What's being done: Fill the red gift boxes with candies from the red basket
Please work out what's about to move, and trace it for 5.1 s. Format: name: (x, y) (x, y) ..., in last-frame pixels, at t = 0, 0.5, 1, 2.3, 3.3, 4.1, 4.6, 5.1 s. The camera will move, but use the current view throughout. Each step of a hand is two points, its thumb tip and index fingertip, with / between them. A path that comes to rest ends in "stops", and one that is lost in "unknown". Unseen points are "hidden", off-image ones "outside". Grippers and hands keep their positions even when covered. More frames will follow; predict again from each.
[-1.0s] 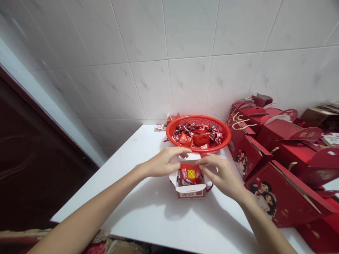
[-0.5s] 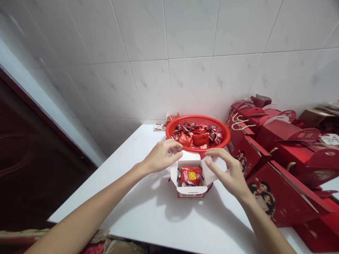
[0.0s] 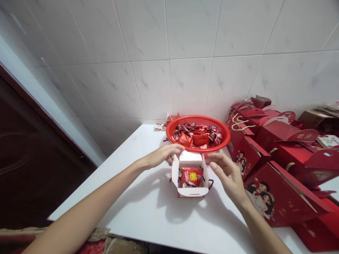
small red gift box with white-lined flaps and ribbon handle: (191, 182) (194, 184) (194, 186) (192, 186) (192, 186) (192, 187) (189, 193) (189, 194)
left hand: (180, 154)/(185, 153) (187, 173)/(188, 155) (185, 176)/(193, 165) (183, 174)/(188, 171) (183, 174)/(189, 170) (187, 172)/(194, 161) (189, 180)/(191, 171) (189, 190)/(195, 180)
right hand: (210, 162)/(207, 158) (201, 170)/(196, 170) (205, 173)/(200, 173) unknown

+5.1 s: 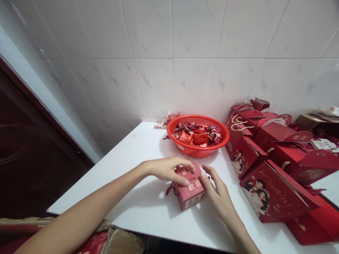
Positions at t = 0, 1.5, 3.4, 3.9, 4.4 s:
left hand: (190, 185)/(196, 176) (191, 175)/(201, 167) (191, 162)/(200, 166) (190, 161)/(198, 165) (186, 159)/(192, 161)
right hand: (202, 173)/(200, 167) (204, 159)/(206, 165) unknown

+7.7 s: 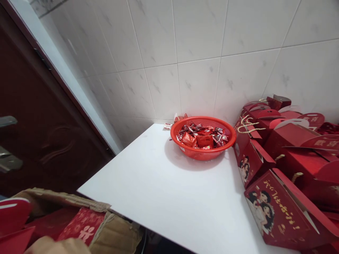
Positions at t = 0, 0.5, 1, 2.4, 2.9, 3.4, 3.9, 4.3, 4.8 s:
red floral gift box with white-lined top: hidden hidden (121, 187) (172, 173) (178, 178) (177, 191) (180, 192) (194, 199) (196, 184)
flat red floral gift box: hidden hidden (95, 146) (133, 152) (143, 147) stops
red gift box with cream double-happiness label: hidden hidden (59, 194) (125, 183) (127, 186) (159, 152) (165, 156) stops
small dark red gift box with rounded flaps and cord: hidden hidden (128, 124) (162, 134) stops

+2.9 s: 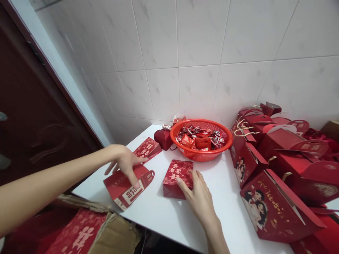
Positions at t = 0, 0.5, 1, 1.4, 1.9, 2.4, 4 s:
red floral gift box with white-lined top: (178, 179) (178, 191) (181, 193) (194, 200) (197, 185) (198, 171) (194, 171)
red gift box with cream double-happiness label: (127, 186) (159, 153) (165, 157) stops
left hand: (136, 190)/(147, 157) (156, 161)/(165, 137) (167, 154)/(171, 149) (186, 178)/(184, 173) (194, 162)/(200, 162) (194, 150)/(205, 146) (202, 154)/(203, 150)
right hand: (180, 179)/(186, 171) (185, 193)/(188, 180) (190, 193)/(191, 183) (210, 208)/(209, 190) (207, 194)/(212, 178) (204, 159)/(199, 162) (214, 159)/(210, 156)

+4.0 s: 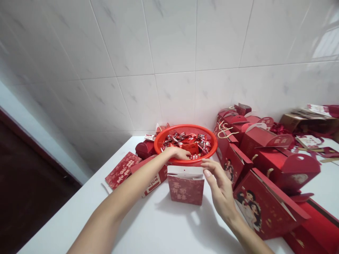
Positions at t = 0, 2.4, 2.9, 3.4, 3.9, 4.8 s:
handful of red and white candy packets: hidden hidden (175, 139) (178, 141) (182, 138) (186, 142)
right hand: (206, 170)/(200, 167) (205, 165)/(201, 164) (204, 157)/(202, 156) (177, 141)/(182, 144) (188, 139)/(191, 139) (178, 145)/(184, 143)

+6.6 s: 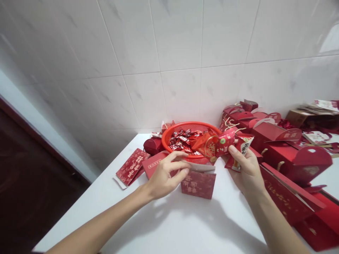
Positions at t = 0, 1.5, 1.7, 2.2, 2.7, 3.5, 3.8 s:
handful of red and white candy packets: (228, 147) (206, 157) (212, 153) (199, 160) (200, 166) (200, 153) (196, 169)
left hand: (187, 169)/(192, 172) (194, 171)/(197, 159) (193, 171)/(195, 158) (193, 171)/(198, 160) (194, 171)/(196, 157) stops
right hand: (229, 146)/(228, 143) (205, 160)/(205, 162) (209, 153)/(213, 159) (205, 163)/(196, 161) (204, 164)/(197, 168) (201, 154)/(201, 151) (197, 165)/(196, 164)

